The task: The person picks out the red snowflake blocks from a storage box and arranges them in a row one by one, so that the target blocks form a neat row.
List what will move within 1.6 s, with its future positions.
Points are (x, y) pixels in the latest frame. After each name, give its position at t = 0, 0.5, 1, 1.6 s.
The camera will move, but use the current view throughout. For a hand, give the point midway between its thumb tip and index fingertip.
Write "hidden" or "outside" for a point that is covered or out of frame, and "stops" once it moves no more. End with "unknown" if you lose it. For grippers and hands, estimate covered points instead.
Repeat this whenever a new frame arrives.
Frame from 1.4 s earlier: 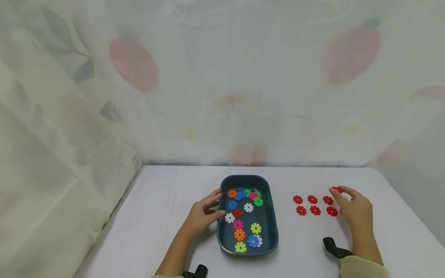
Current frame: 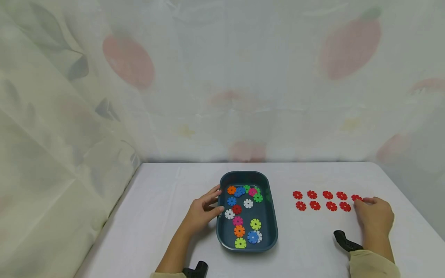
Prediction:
right hand: (359, 202) (359, 200) (342, 180) (247, 198)

